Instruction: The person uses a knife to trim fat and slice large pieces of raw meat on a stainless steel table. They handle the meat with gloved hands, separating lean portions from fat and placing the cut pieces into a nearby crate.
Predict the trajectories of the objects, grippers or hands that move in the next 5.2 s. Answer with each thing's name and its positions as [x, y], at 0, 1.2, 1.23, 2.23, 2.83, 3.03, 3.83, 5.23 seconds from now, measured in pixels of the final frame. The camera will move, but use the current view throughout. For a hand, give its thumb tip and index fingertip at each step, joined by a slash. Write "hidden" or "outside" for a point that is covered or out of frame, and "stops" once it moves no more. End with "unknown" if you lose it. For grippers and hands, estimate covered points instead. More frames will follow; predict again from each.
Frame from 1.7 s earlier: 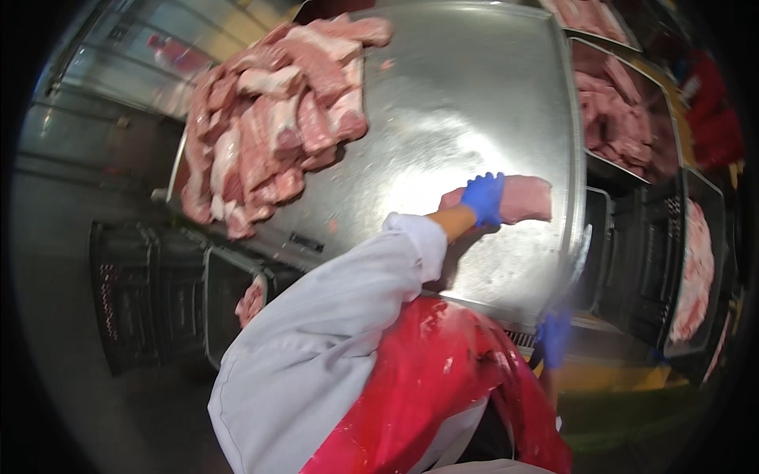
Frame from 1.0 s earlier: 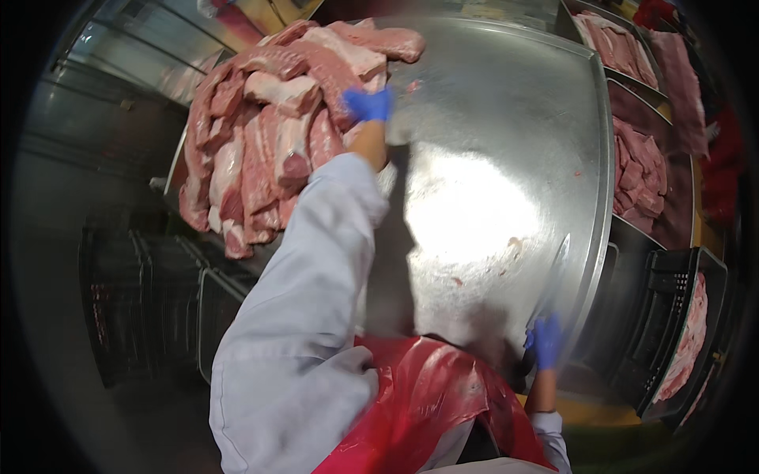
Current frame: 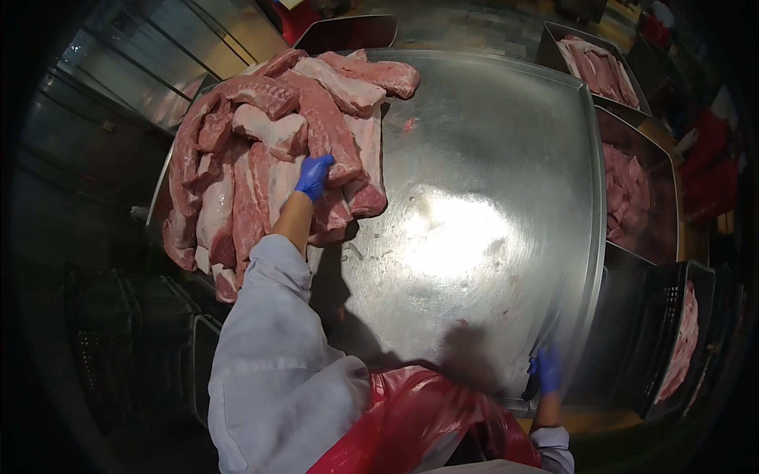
large black-handled knife: [546, 338] [531, 251] [529, 238] [512, 229] [496, 261] [489, 305] [563, 356] [479, 300]
long pork loin with fat cap: [326, 128] [477, 265] [479, 264] [479, 258] [471, 260] [467, 262] [474, 266] [460, 269]
left hand: [331, 161]/[332, 159] [490, 205]/[493, 175] [490, 205]/[494, 175] [488, 207]/[494, 178] [485, 196]/[490, 172] [485, 195]/[492, 172] [484, 213]/[467, 193] [499, 157]/[501, 156]
right hand: [539, 349]/[544, 341] [524, 267]/[541, 245] [523, 254]/[542, 228] [507, 217]/[515, 189] [495, 261]/[503, 231] [489, 317]/[501, 284] [548, 381]/[570, 355] [481, 315]/[479, 285]

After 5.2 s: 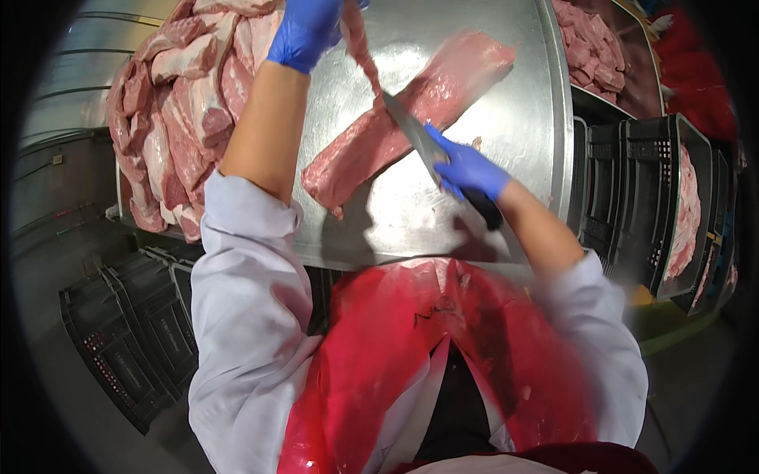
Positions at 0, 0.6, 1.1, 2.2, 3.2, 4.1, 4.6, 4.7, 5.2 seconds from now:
large black-handled knife: [427, 148] [425, 202] [449, 132] [407, 186] [361, 206] [408, 211] [502, 200] [519, 214] [573, 224]
long pork loin with fat cap: [403, 121] [403, 121] [410, 120] [387, 132] [380, 136] [399, 134] [407, 122] [419, 110] [456, 145]
tapered strip of meat trimming: [359, 45] [233, 96] hidden hidden hidden hidden hidden hidden hidden
thin ragged meat trimmings: hidden hidden hidden [308, 153] [307, 164] [185, 311] hidden hidden hidden
left hand: outside [164, 56]/[184, 43] [386, 130]/[385, 116] [291, 146]/[287, 121] [296, 164]/[299, 155] [171, 342]/[172, 337] [396, 147]/[369, 103] [439, 114]/[410, 69] [466, 179]/[508, 157]
right hand: [433, 164]/[424, 132] [441, 216]/[424, 174] [447, 147]/[462, 107] [423, 211]/[418, 166] [366, 214]/[357, 183] [433, 228]/[414, 194] [502, 216]/[519, 178] [518, 235]/[539, 201] [555, 251]/[575, 230]

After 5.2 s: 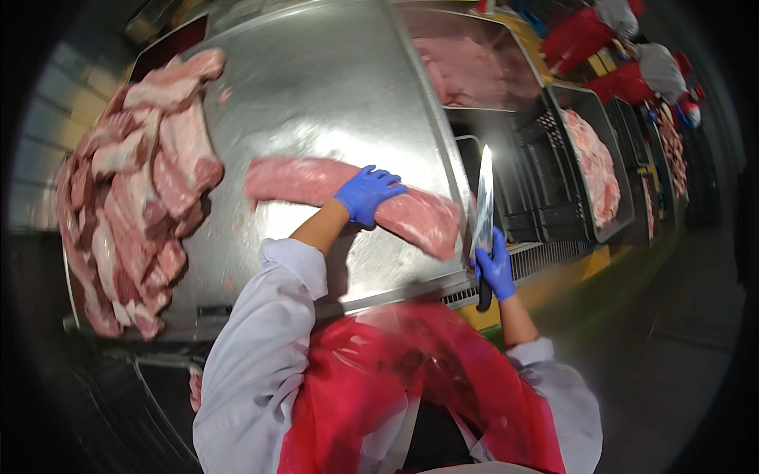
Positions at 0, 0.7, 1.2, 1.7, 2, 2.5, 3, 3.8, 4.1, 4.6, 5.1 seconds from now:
large black-handled knife: [484, 219] [278, 144] [321, 169] [395, 230] [306, 177] [327, 209] [322, 204] [359, 253] [349, 235] [389, 220] [486, 236]
long pork loin with fat cap: [356, 192] [346, 206] [346, 206] [341, 203] [337, 205] [337, 205] [337, 205] [337, 205] [337, 205] [337, 205] [299, 222]
pink strip of meat trimming: hidden hidden hidden hidden [313, 183] [322, 198] [326, 209] [300, 242] [194, 328] hidden hidden
left hand: [374, 219]/[404, 187] [297, 269]/[289, 247] [276, 244]/[269, 231] [320, 178]/[320, 183] [314, 185]/[318, 185] [303, 183]/[311, 195] [297, 192]/[303, 201] [269, 226]/[267, 234] [154, 351]/[140, 341] [181, 352]/[163, 352] [304, 192]/[277, 180]
right hand: [478, 249]/[488, 224] [294, 146]/[266, 131] [341, 175]/[313, 153] [425, 267]/[405, 228] [333, 196]/[310, 168] [360, 232]/[340, 205] [351, 232]/[334, 199] [376, 270]/[352, 245] [379, 258]/[365, 233] [394, 239]/[394, 201] [481, 259]/[496, 230]

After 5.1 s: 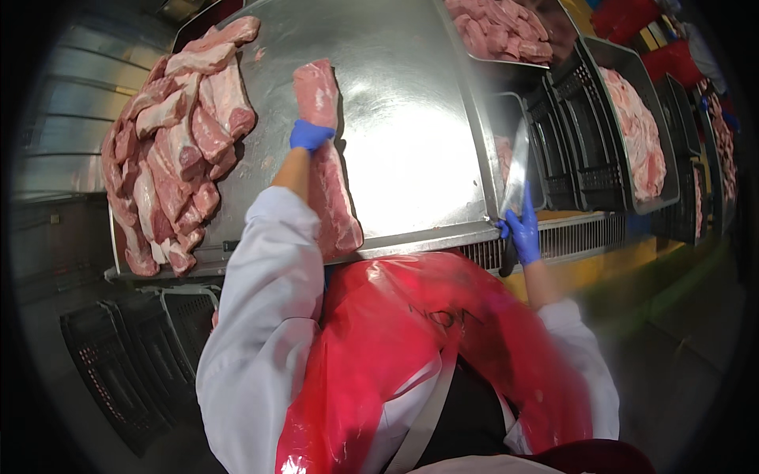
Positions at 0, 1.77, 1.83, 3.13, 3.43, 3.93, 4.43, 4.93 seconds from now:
large black-handled knife: [515, 190] [433, 113] [426, 108] [448, 165] [400, 133] [373, 151] [363, 138] [349, 177]
long pork loin with fat cap: [324, 160] [349, 120] [345, 120] [331, 136] [342, 129] [341, 136] [332, 140] [332, 140]
long sheet of pork fat: hidden hidden hidden hidden hidden hidden [383, 91] [350, 92]
left hand: [332, 134]/[309, 125] [357, 122]/[353, 100] [354, 117]/[351, 97] [396, 112]/[386, 99] [382, 100]/[370, 100] [361, 82]/[362, 86] [377, 87]/[376, 89] [356, 70]/[358, 74]
right hand: [507, 213]/[526, 185] [429, 124]/[444, 93] [419, 116]/[432, 86] [439, 178]/[465, 151] [392, 127]/[409, 98] [374, 145]/[381, 113] [362, 156]/[364, 147] [334, 166]/[335, 150]

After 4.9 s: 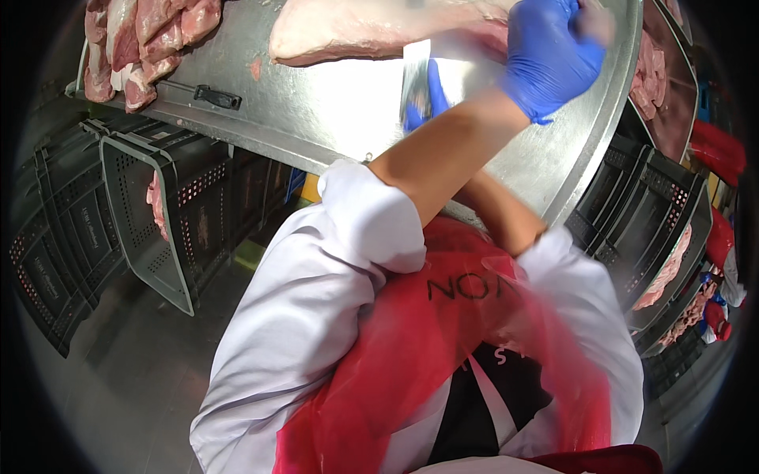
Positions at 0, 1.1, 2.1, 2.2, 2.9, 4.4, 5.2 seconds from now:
large black-handled knife: [415, 81] [331, 53] [220, 78] [237, 78] [475, 161] [465, 100] [617, 302]
long sheet of pork fat: [551, 24] outside hidden hidden [416, 110] [428, 124] [510, 129]
right hand: [407, 58]/[417, 37] [327, 72]/[346, 27] [307, 129]/[292, 86] [313, 138]/[294, 93] [490, 203]/[497, 155] [466, 137]/[479, 108] [596, 302]/[610, 298]

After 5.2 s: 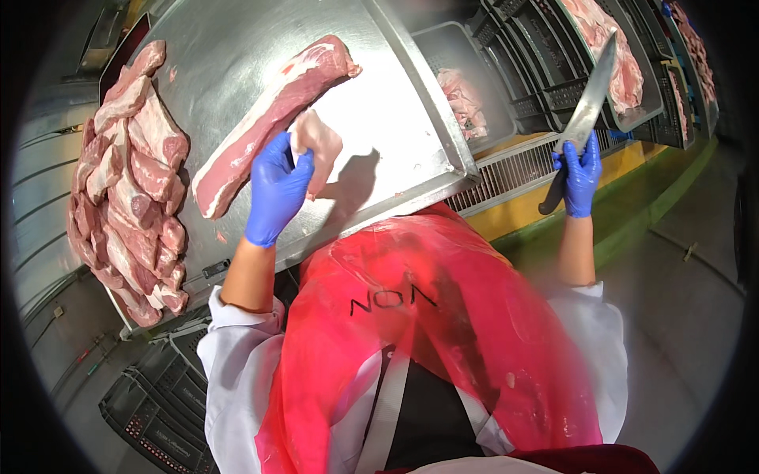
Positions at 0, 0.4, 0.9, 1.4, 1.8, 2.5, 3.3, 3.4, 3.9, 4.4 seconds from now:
large black-handled knife: [585, 116] [537, 62] [258, 164] [240, 181] [248, 141] [256, 198] [254, 199] [288, 135] [354, 48] [348, 56]
long pork loin with fat cap: [268, 116] [268, 116] [268, 116] [268, 116] [268, 131] [269, 134] [269, 134] [269, 134] [269, 134] [268, 128]
long sheet of pork fat: [315, 145] [459, 9] hidden hidden hidden hidden hidden hidden hidden hidden
narrow strip of meat trimming: hidden hidden hidden hidden hidden hidden [189, 321] [207, 366] hidden hidden
left hand: [309, 149]/[312, 140] [402, 63]/[395, 63] [259, 260]/[258, 257] [243, 246]/[243, 245] [236, 182]/[229, 180] [215, 186]/[216, 188] [183, 361]/[186, 358] [214, 392]/[219, 390] [190, 224]/[175, 214] [261, 159]/[237, 131]
right hand: [567, 141]/[579, 122] [516, 101]/[532, 70] [288, 158]/[256, 152] [255, 190]/[239, 162] [259, 156]/[245, 123] [268, 212]/[254, 187] [276, 209]/[258, 181] [309, 158]/[297, 121] [348, 55]/[356, 22] [344, 72]/[357, 43]

